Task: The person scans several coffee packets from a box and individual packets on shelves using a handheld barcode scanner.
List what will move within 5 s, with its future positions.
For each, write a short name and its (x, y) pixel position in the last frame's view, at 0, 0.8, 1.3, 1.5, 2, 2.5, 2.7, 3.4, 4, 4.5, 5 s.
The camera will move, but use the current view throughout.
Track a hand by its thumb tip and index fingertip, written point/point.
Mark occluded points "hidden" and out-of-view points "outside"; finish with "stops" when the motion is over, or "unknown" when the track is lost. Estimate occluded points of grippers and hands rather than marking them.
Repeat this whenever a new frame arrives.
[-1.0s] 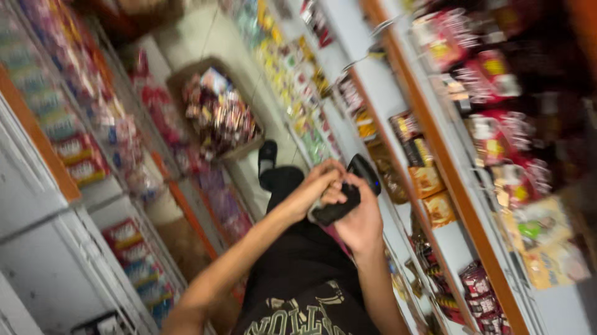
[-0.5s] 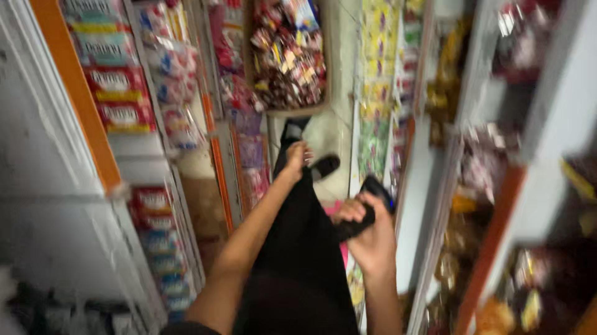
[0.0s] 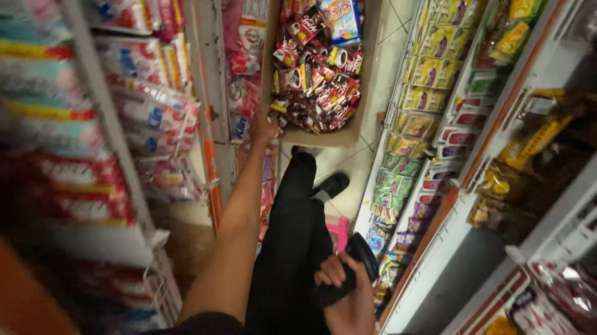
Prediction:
black handheld barcode scanner: (358, 262) (405, 317) outside outside outside outside outside outside outside outside outside
red, white and black coffee packet bundle: hidden (300, 170) (339, 281) outside outside outside outside outside outside outside outside
left hand: (278, 122)/(264, 105) (310, 151)/(311, 154) (340, 269)/(340, 254) outside outside outside outside outside outside outside outside
right hand: (351, 258)/(349, 264) (394, 312)/(393, 320) outside outside outside outside outside outside outside outside outside

